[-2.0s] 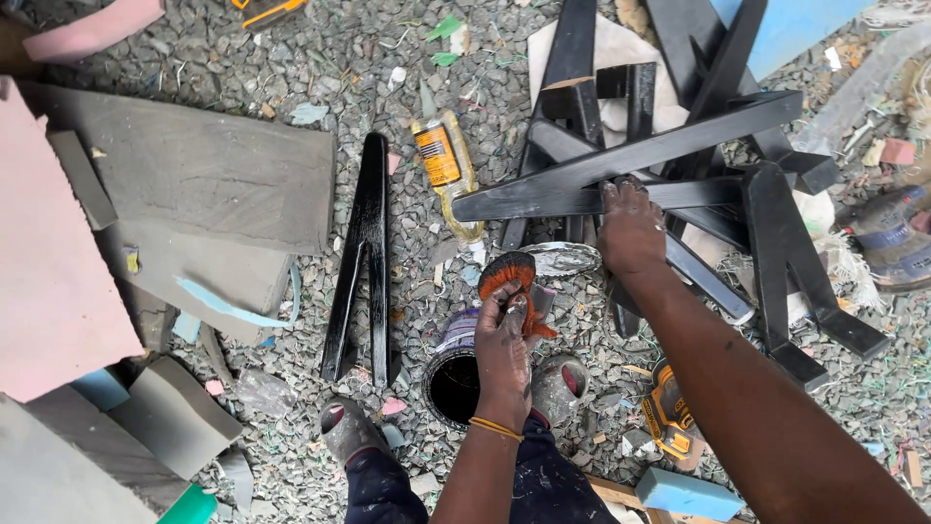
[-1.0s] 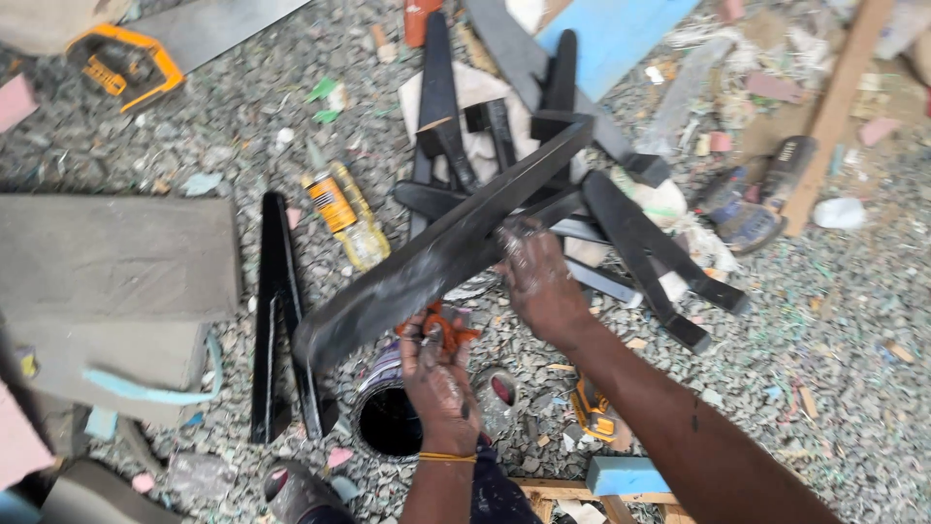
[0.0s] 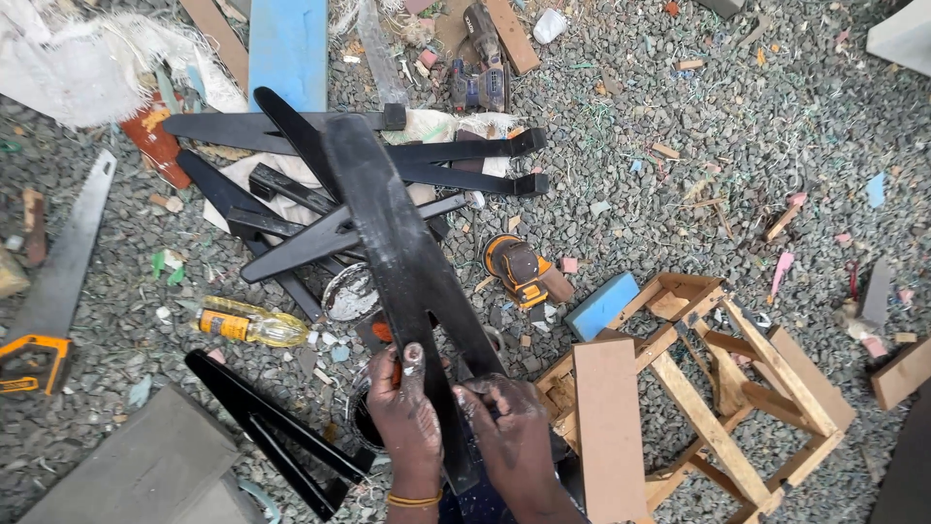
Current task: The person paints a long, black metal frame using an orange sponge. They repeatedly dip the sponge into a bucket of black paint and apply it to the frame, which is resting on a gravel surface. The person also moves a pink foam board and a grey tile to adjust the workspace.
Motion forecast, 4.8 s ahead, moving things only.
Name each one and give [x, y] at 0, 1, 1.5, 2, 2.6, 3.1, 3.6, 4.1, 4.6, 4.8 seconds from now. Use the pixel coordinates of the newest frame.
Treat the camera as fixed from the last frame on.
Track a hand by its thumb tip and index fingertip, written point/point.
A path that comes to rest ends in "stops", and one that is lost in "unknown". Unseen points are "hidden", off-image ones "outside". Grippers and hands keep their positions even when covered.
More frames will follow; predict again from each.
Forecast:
black V-shaped frame: [412, 277] [793, 129] outside outside outside outside [770, 24] [734, 15] [735, 11] outside
orange painting sponge: [386, 335] [694, 193] [834, 123] [829, 84] outside outside outside [748, 8] [738, 8] outside
left hand: [417, 350]/[415, 341] [711, 224]/[699, 216] [838, 155]/[832, 141] [827, 90]/[815, 92] outside outside outside [759, 18]/[758, 13] [746, 13]/[742, 13] outside
right hand: [471, 394]/[458, 390] [703, 239]/[727, 215] [872, 217]/[828, 205] [882, 150]/[848, 151] outside/[859, 4] outside/[828, 9] [760, 97]/[744, 93] [733, 77]/[718, 79] [723, 69]/[715, 74] [753, 7]/[745, 3]

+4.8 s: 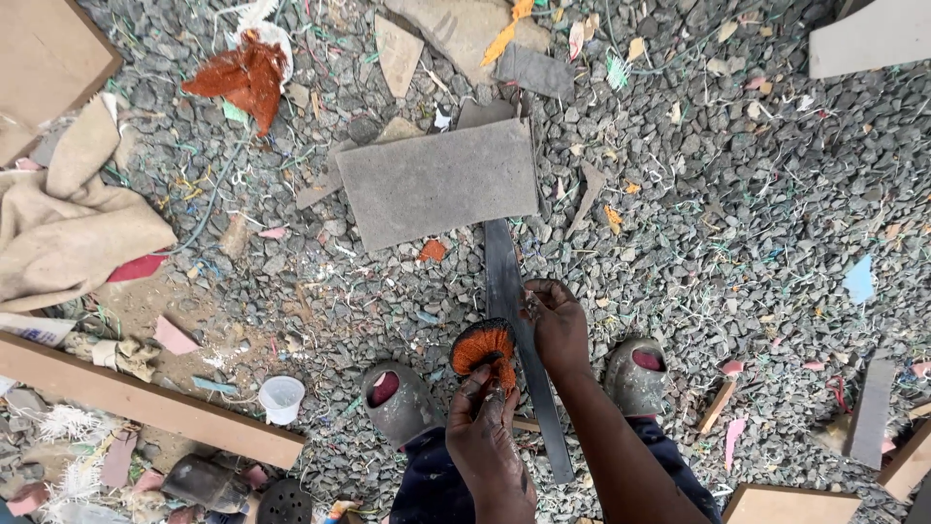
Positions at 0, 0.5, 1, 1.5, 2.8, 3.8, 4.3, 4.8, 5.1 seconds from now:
orange painting sponge: [483, 351] [478, 271] [454, 224] [529, 319] [496, 229] [495, 242] [521, 379] [491, 395] [516, 372]
grey rectangular foam tile: [438, 182] [443, 183] outside hidden hidden hidden hidden hidden hidden
left hand: [500, 382]/[491, 367] [488, 310]/[482, 293] [482, 267]/[470, 255] [540, 379]/[541, 368] [500, 355]/[495, 338] [478, 361]/[488, 362] [486, 392]/[474, 390] [481, 424]/[473, 418] [479, 441]/[478, 429]
right hand: [537, 298]/[522, 293] [530, 233]/[530, 230] [560, 152]/[537, 137] [544, 341]/[547, 328] [505, 241]/[505, 225] [501, 260]/[500, 234] [530, 385]/[527, 367] [489, 405]/[491, 381] [512, 380]/[513, 358]

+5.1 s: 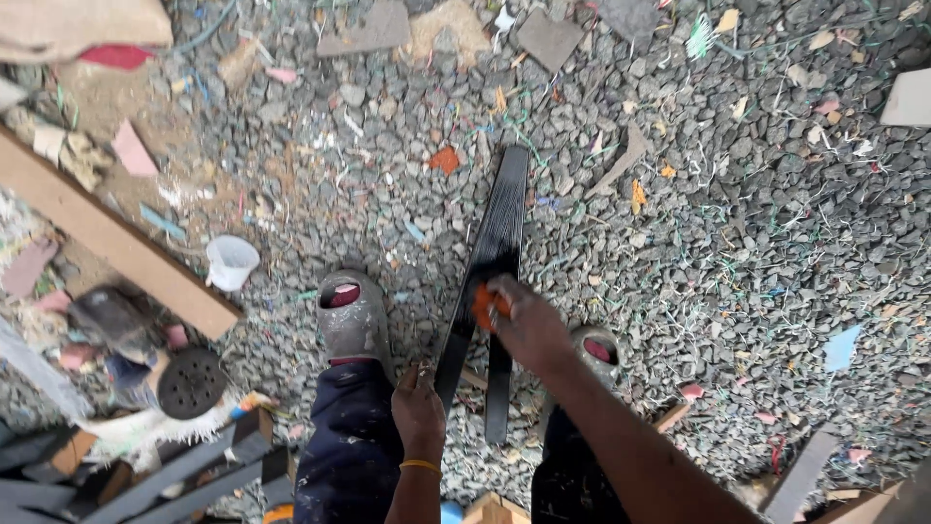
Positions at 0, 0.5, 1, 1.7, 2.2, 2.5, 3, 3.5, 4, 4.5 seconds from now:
black V-shaped frame: [492, 269] [494, 272] [489, 274] [495, 269] [496, 265] [492, 271] [500, 250] [503, 257] [508, 251] [499, 260]
orange painting sponge: [489, 301] [461, 311] [439, 320] [460, 335] [489, 225] [475, 366] [473, 296] [479, 372] [486, 319] [483, 356]
left hand: [421, 373]/[423, 363] [395, 439]/[413, 427] [375, 460]/[423, 427] [441, 446]/[469, 431] [454, 446]/[468, 433] [439, 452]/[475, 433] [468, 447]/[500, 431] [465, 444]/[495, 426] [467, 440]/[494, 432] [440, 453]/[481, 431]
right hand: [483, 307]/[490, 288] [455, 323]/[472, 290] [436, 340]/[441, 315] [463, 350]/[461, 324] [487, 226]/[494, 205] [467, 371]/[483, 346] [477, 321]/[479, 299] [483, 405]/[473, 384] [497, 338]/[483, 315] [487, 375]/[490, 345]

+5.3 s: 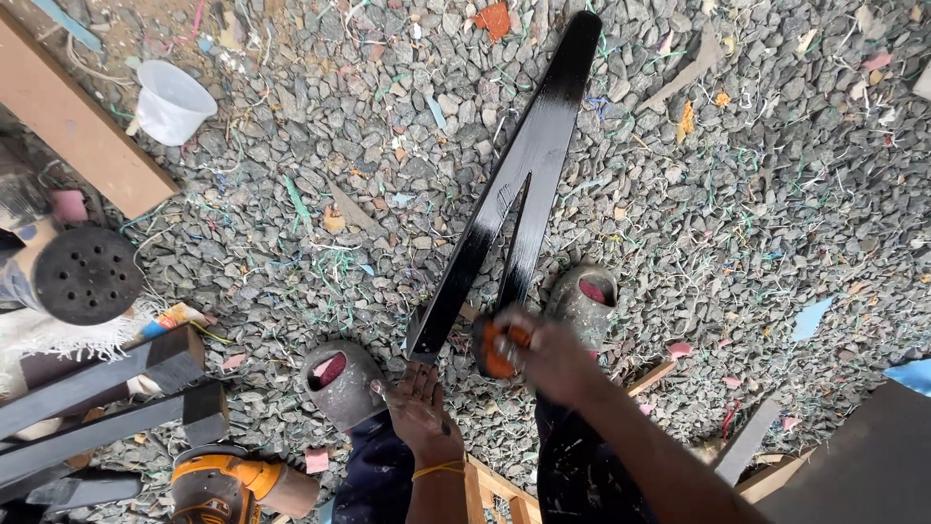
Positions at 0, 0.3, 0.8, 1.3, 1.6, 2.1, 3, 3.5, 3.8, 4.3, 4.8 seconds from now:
orange painting sponge: [500, 345] [536, 137] [420, 349] [411, 381] [431, 427] [471, 443] outside outside outside outside outside
left hand: [393, 397]/[413, 370] [384, 384]/[405, 370] [350, 387]/[411, 369] [335, 385]/[389, 371] [365, 408]/[379, 401] [395, 481]/[404, 456] outside outside outside outside outside
right hand: [512, 347]/[498, 336] [549, 139]/[548, 124] [417, 375]/[435, 338] [407, 394]/[428, 362] [436, 427]/[447, 407] [489, 448]/[492, 436] outside outside outside outside outside

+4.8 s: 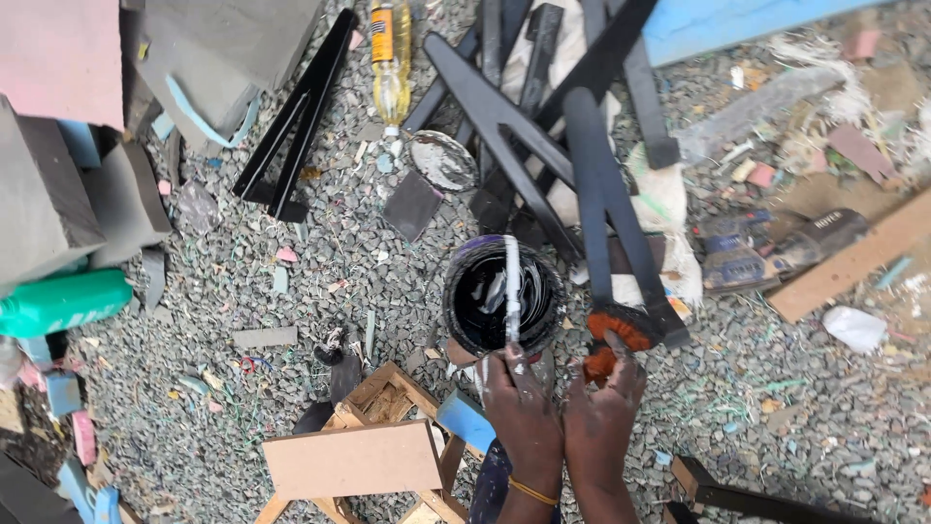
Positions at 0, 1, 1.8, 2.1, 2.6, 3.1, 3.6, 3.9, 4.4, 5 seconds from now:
orange painting sponge: [620, 330] outside [860, 474] [824, 459] [841, 474] [850, 486] [835, 481] [851, 491] [838, 493] [853, 483]
purple bucket of black paint: [502, 295] [848, 473] [832, 466] [812, 464] [758, 446] [769, 448] [780, 454] [780, 459] [792, 458] [807, 460]
left hand: [509, 352]/[526, 373] outside outside/[885, 493] [875, 500]/[851, 470] [753, 440]/[765, 444] [757, 442]/[777, 457] [779, 448]/[803, 473] [779, 450]/[797, 473] [794, 449]/[795, 465] [808, 450]/[811, 466]
right hand: [577, 363]/[619, 356] outside [847, 481]/[845, 483] [816, 470]/[805, 471] [852, 484]/[845, 472] [862, 497]/[853, 489] [840, 484]/[835, 504] [871, 518]/[873, 502] [862, 505]/[841, 486] [873, 512]/[859, 487]

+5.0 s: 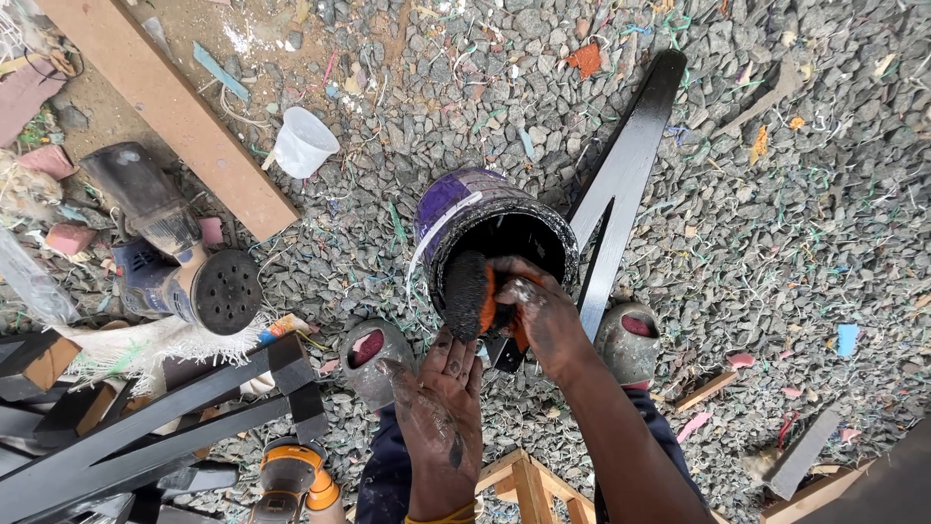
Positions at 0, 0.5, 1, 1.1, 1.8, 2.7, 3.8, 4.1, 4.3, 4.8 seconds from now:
black V-shaped frame: [614, 196] [614, 196] [614, 196] [614, 196] [614, 194] [560, 215] [587, 182] [583, 189] [576, 190] [568, 180]
orange painting sponge: [471, 294] [488, 288] [463, 315] [499, 337] [693, 59] [702, 85] [597, 333] [614, 386] [624, 367] [596, 361]
purple bucket of black paint: [495, 250] [493, 255] [470, 247] [458, 253] [453, 244] stops
left hand: [397, 369]/[446, 330] [388, 372]/[441, 329] [353, 357]/[409, 309] [364, 368]/[388, 325] [631, 260]/[628, 273] [529, 391]/[509, 374] [510, 391]/[548, 386] [523, 396]/[552, 385] [524, 391]/[552, 383] [526, 371]/[540, 373]
right hand: [510, 291]/[492, 268] [525, 273]/[497, 269] [473, 296]/[465, 285] [505, 296]/[491, 304] [694, 54]/[700, 38] [721, 94]/[735, 64] [604, 333]/[604, 318] [622, 381]/[612, 376] [625, 368]/[617, 359] [603, 360]/[597, 366]

